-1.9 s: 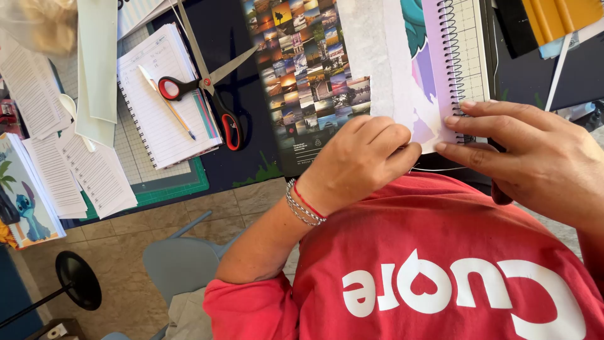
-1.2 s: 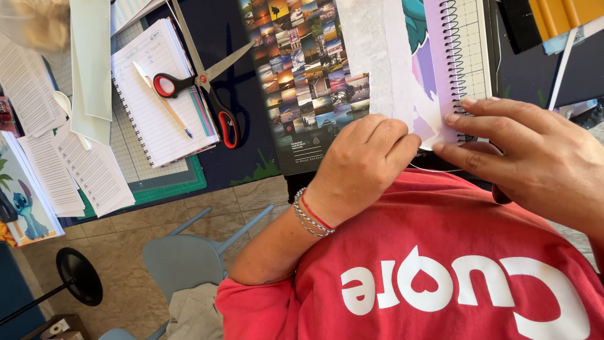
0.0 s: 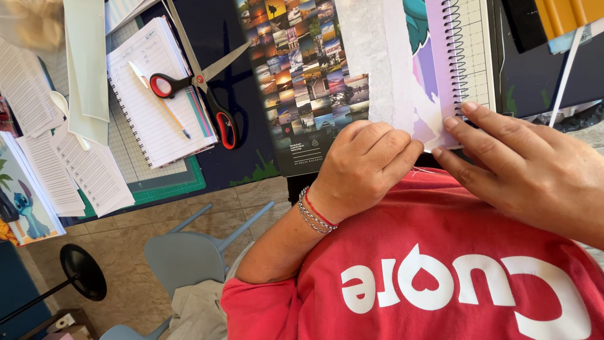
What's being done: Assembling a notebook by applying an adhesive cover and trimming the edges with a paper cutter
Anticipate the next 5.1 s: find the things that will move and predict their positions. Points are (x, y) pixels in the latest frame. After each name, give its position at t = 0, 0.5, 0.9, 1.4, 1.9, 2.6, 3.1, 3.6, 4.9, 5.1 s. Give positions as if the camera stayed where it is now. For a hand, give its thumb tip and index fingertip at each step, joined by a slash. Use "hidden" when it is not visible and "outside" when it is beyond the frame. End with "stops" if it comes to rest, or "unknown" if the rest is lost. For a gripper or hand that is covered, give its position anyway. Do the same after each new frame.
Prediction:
left hand: (411, 145)/(415, 144) (407, 148)/(413, 148) (411, 145)/(415, 145) (404, 143)/(414, 144) (402, 141)/(414, 141) (400, 140)/(413, 139) (394, 139)/(410, 138) (394, 137)/(409, 131) (391, 122)/(397, 109) (395, 128)/(405, 115)
right hand: (458, 166)/(439, 151) (475, 162)/(440, 150) (474, 161)/(442, 151) (474, 161)/(441, 150) (476, 159)/(441, 150) (475, 158)/(441, 150) (475, 160)/(441, 149) (475, 161)/(440, 148) (493, 159)/(447, 151) (502, 184)/(463, 169)

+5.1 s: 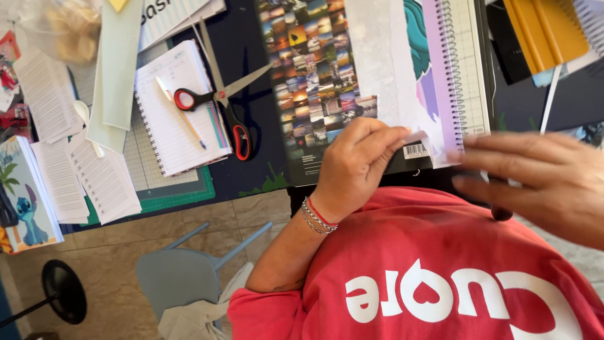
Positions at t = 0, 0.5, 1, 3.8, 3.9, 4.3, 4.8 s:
torn strip of old cover paper: (408, 127) (386, 137) (387, 126) hidden hidden hidden hidden
left hand: (398, 143)/(406, 132) (416, 194)/(388, 193) (425, 184)/(451, 166) (372, 168)/(368, 144) (368, 165)/(364, 145) (372, 165)/(368, 144) (430, 161)/(448, 145)
right hand: (492, 196)/(458, 182) (401, 151)/(394, 142) (402, 132)/(403, 122) unknown

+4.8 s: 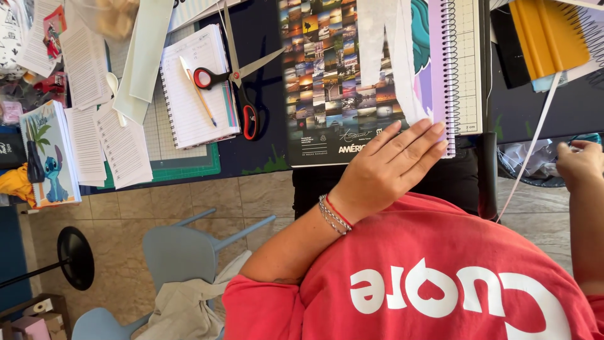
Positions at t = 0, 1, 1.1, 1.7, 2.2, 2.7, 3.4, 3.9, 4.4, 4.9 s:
cover sheet with teal cartoon girl: outside outside outside outside outside outside outside outside outside (302, 65)
left hand: (427, 158)/(446, 144) (438, 164)/(447, 157) (437, 163)/(445, 158) (414, 179)/(407, 167) (337, 173)/(314, 118) (329, 176)/(312, 119) (322, 179)/(308, 115) (267, 97)/(256, 62) (254, 105)/(241, 64) (290, 123)/(272, 82)
right hand: (562, 146)/(577, 142) (549, 161)/(554, 158) (544, 165)/(548, 162) (561, 167)/(551, 172) (386, 91)/(390, 27) (375, 5)/outside outside outside (574, 13)/outside (397, 112)/(421, 49)

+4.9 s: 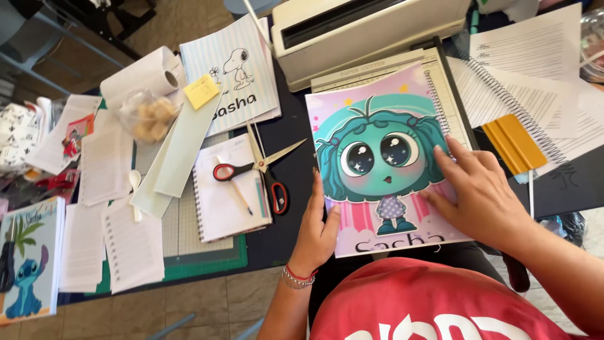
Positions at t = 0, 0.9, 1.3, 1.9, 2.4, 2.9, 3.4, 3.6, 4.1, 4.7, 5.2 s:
cover sheet with teal cartoon girl: (381, 162) (378, 155) (345, 174) (337, 176) (339, 174) (345, 187) (354, 173) (374, 159) (387, 154) (376, 157) (359, 171)
left hand: (335, 207)/(318, 174) (344, 205)/(320, 173) (345, 205)/(319, 173) (347, 206)/(323, 174) (312, 206)/(294, 180) (330, 237)/(313, 202) (355, 251)/(332, 207) (355, 250)/(337, 205) (358, 252)/(336, 205) (330, 223)/(313, 192) (327, 193)/(319, 171)
right hand: (426, 196)/(438, 150) (431, 189)/(434, 148) (432, 190)/(434, 150) (435, 185)/(434, 149) (437, 183)/(435, 149) (450, 180)/(439, 170) unknown

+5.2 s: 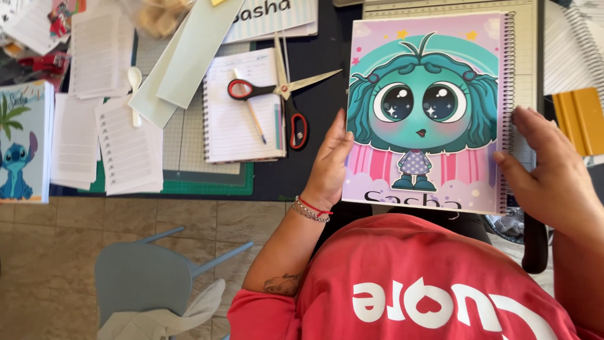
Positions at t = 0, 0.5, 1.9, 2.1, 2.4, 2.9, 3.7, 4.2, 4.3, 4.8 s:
spiral notebook with photo collage cover: (428, 111) (408, 125) (574, 83) (404, 123) (374, 134) (261, 108) (227, 108) (234, 107) stops
cover sheet with teal cartoon girl: (423, 111) (407, 123) (540, 89) (412, 111) (374, 139) (234, 110) (425, 120) (411, 119) (410, 118) (419, 115)
paper cutter blade arm with black handle: (535, 241) (535, 241) (535, 241) (535, 241) (535, 241) (535, 241) (535, 241) (533, 230) (533, 234) (580, 236)
left hand: (350, 135)/(345, 109) (338, 158)/(336, 127) (358, 150)/(395, 118) (343, 123)/(379, 120) (311, 129)/(357, 161) (154, 148)/(209, 107) (208, 132)/(153, 125) (443, 237)/(475, 161) (443, 231)/(476, 160) (518, 218)/(510, 176)
right hand: (501, 157)/(519, 110) (434, 232)/(429, 176) (594, 181)/(594, 181) (455, 199)/(446, 177) (386, 240)/(364, 211) (268, 201)/(243, 190) (423, 227)/(412, 184) (511, 259)/(535, 211) (514, 256)/(537, 213) (569, 256)/(592, 229)

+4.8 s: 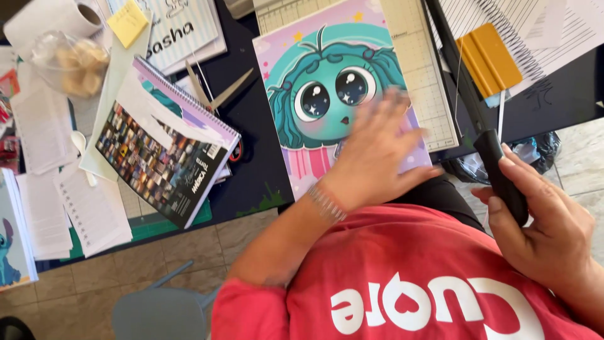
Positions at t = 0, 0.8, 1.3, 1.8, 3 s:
paper cutter blade arm with black handle: (500, 175) (485, 173) stops
left hand: (441, 173)/(431, 132) (388, 216)/(380, 212) (381, 217)/(373, 222) (377, 221)/(375, 218) (391, 206)/(388, 190)
right hand: (499, 197)/(508, 164) (485, 152)/(492, 108) (446, 213)/(432, 206) (483, 201)/(479, 197) (512, 163)/(515, 158)

